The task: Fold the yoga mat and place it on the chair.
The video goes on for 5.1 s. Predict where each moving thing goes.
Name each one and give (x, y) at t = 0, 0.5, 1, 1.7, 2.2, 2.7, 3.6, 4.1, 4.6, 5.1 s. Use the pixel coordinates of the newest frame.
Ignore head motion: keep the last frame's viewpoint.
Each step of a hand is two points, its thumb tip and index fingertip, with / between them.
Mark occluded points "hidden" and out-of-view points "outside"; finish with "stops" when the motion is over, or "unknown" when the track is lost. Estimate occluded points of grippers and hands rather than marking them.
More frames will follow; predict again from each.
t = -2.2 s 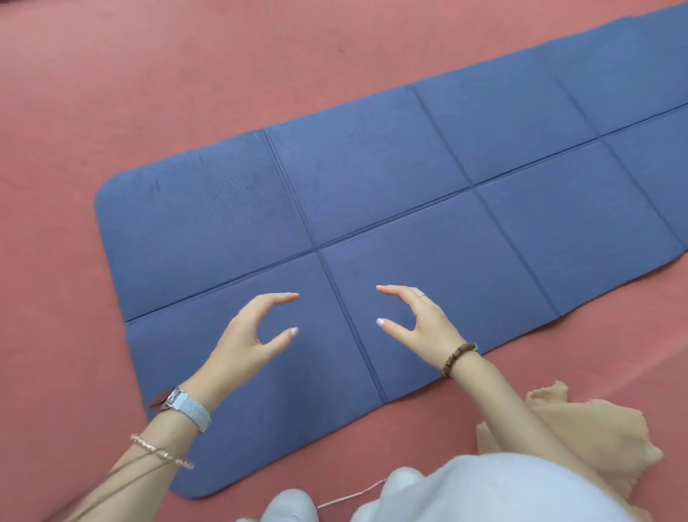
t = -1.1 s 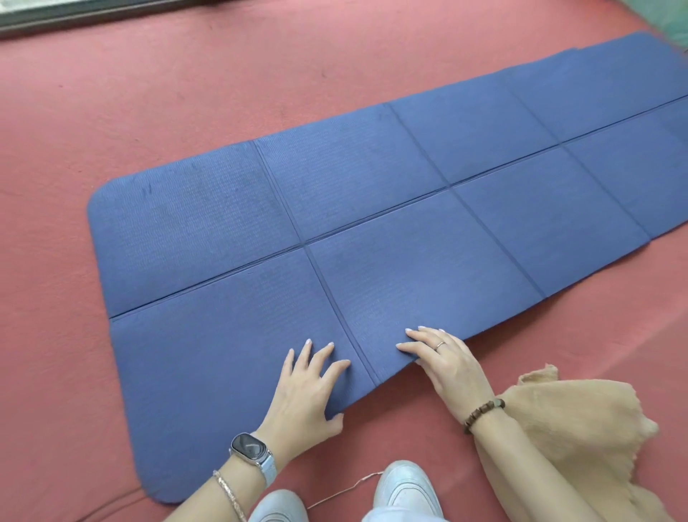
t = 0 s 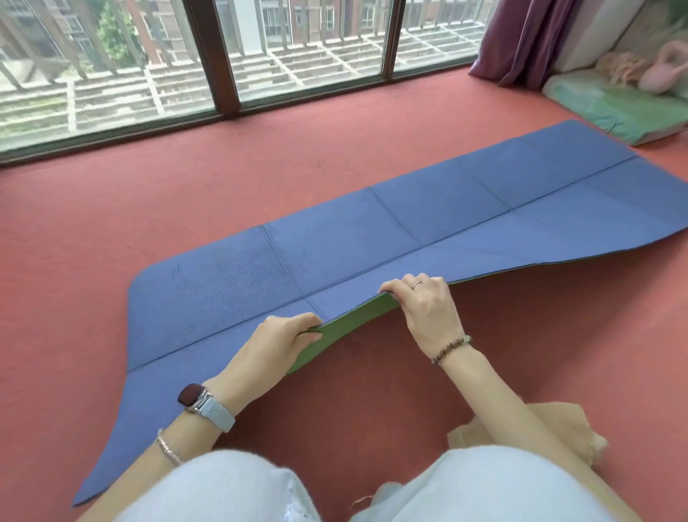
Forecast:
blue and green yoga mat: (398, 253) (407, 223) (397, 222) (359, 233) (352, 252) (331, 253) (327, 250) (347, 241) (351, 241) (358, 245)
left hand: (318, 332)/(318, 334) (276, 274)/(276, 277) (248, 240)/(249, 233) (254, 251)/(250, 216) (284, 299)/(277, 276) (255, 344)/(248, 320) (220, 352)/(237, 309) (217, 273)/(227, 275) (252, 252)/(221, 211) (211, 262)/(229, 273)
right hand: (398, 285)/(387, 287) (353, 235)/(349, 231) (314, 236)/(327, 208) (305, 278)/(296, 247) (309, 294)/(303, 272) (282, 321)/(268, 294) (298, 303)/(296, 306) (295, 290)/(286, 286) (236, 331)/(240, 323) (237, 282)/(217, 254)

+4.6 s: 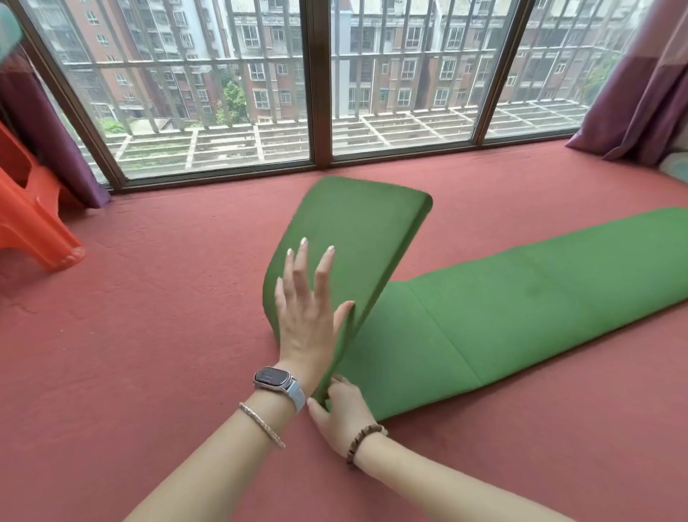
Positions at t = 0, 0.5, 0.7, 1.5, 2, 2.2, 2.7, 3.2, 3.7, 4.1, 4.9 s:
blue and green yoga mat: (441, 307) (448, 313) (440, 315) (466, 292) (446, 282) (426, 297) (476, 284) (499, 273) (506, 291) (502, 294) (471, 238)
left hand: (345, 307)/(324, 257) (297, 310)/(309, 323) (295, 297)/(324, 304) (344, 275)/(337, 256) (290, 236)/(274, 216) (283, 228)/(272, 209) (423, 292)/(387, 245) (473, 352)/(473, 291) (453, 392)/(473, 334) (448, 394)/(471, 340) (474, 283)/(447, 243)
right hand: (309, 396)/(312, 386) (324, 338)/(307, 302) (317, 314)/(286, 269) (403, 239)/(389, 222) (324, 210)/(310, 172) (316, 223)/(308, 197) (394, 258)/(415, 234) (483, 288)/(506, 277) (503, 330)/(527, 339) (502, 335)/(508, 350) (464, 265)/(487, 246)

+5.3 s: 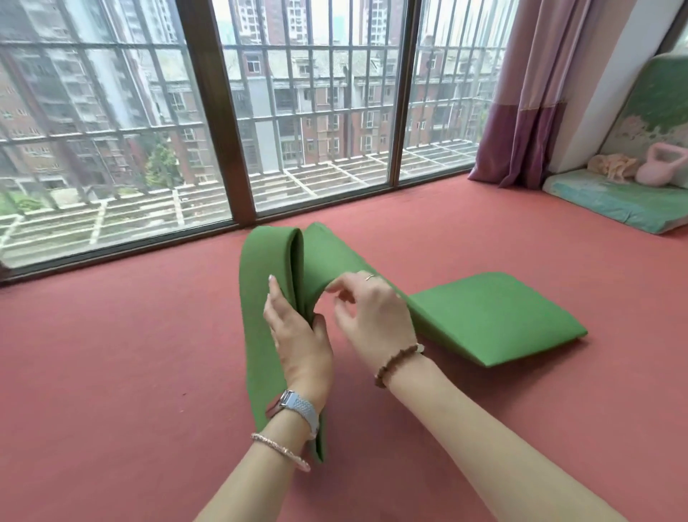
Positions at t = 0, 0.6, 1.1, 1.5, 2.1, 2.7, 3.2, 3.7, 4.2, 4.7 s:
blue and green yoga mat: (333, 269) (300, 308) (274, 374) (277, 360) (287, 363) (343, 388) (347, 389) (350, 387) (347, 383) (339, 370)
left hand: (316, 310)/(272, 275) (301, 354)/(254, 305) (263, 358)/(180, 337) (226, 358)/(161, 339) (300, 376)/(295, 301) (392, 490)/(412, 405) (284, 391)/(251, 383) (271, 410)/(266, 433) (274, 399)/(270, 419) (268, 390)/(266, 404)
right hand: (335, 301)/(331, 283) (323, 283)/(319, 267) (196, 329)/(202, 286) (294, 356)/(297, 359) (356, 324)/(327, 333) (443, 379)/(432, 376) (439, 403)/(426, 393) (429, 380)/(424, 398) (429, 374)/(424, 397) (425, 378)/(420, 394)

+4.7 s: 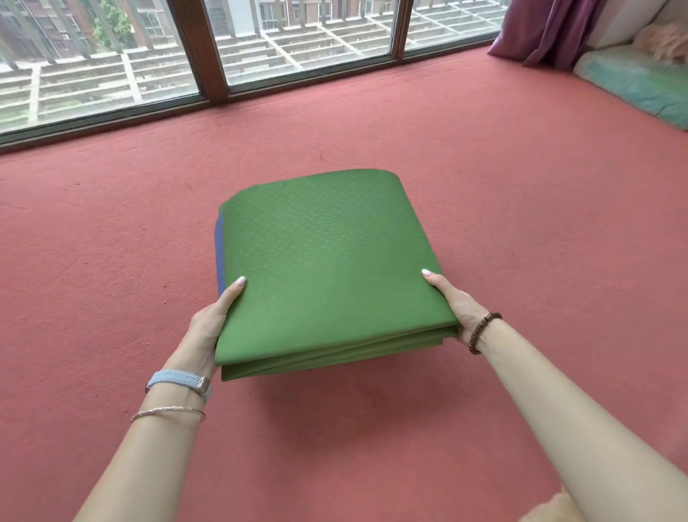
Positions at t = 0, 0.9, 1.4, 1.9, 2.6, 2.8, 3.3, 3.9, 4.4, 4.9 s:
blue and green yoga mat: (328, 264) outside hidden hidden hidden hidden hidden outside outside outside
left hand: (249, 281)/(251, 296) outside unknown
right hand: (420, 274)/(412, 289) outside/(472, 163) unknown

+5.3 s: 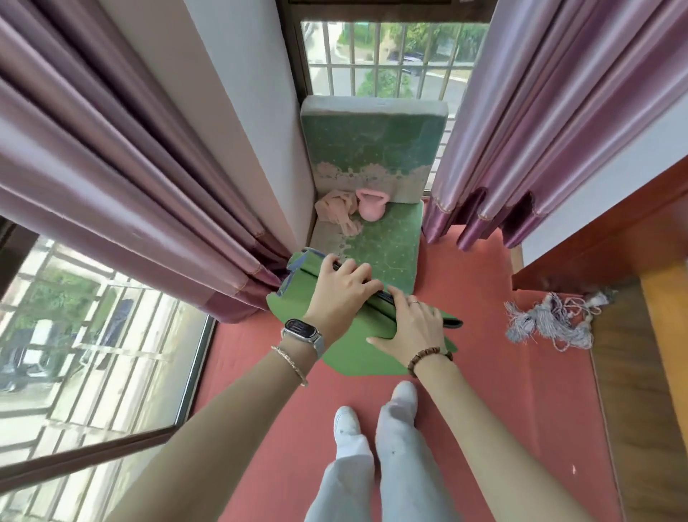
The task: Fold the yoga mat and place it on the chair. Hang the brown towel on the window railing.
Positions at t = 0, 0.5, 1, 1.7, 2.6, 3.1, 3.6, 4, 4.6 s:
blue and green yoga mat: (355, 323) (367, 270) (357, 244) (356, 257) (367, 261) (376, 261) stops
left hand: (347, 308)/(368, 291) (371, 225)/(394, 198) (378, 237)/(374, 207) (380, 253)/(381, 236) (391, 250)/(390, 239) (382, 205)/(380, 197) (383, 143)/(384, 137) (387, 149)/(389, 147) (513, 199)/(528, 194)
right hand: (368, 338)/(390, 287) (396, 235)/(408, 213) (390, 215)/(402, 214) (390, 244)/(393, 242) (417, 237)/(414, 244) (445, 202)/(435, 202) (489, 142)/(471, 143) (511, 164)/(494, 158) (670, 320)/(648, 294)

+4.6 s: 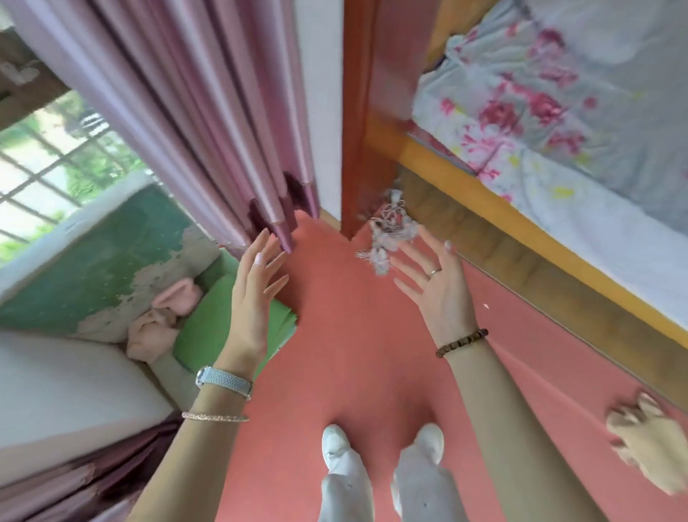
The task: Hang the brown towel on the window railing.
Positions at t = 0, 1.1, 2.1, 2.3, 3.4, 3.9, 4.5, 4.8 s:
brown towel: (650, 443) (650, 443) (650, 443) (650, 443) (650, 443) (651, 454) outside outside
left hand: (261, 252)/(269, 231) outside outside outside outside (626, 442)/(626, 434) outside outside
right hand: (444, 238)/(416, 227) outside outside outside outside (650, 485)/(661, 482) outside outside

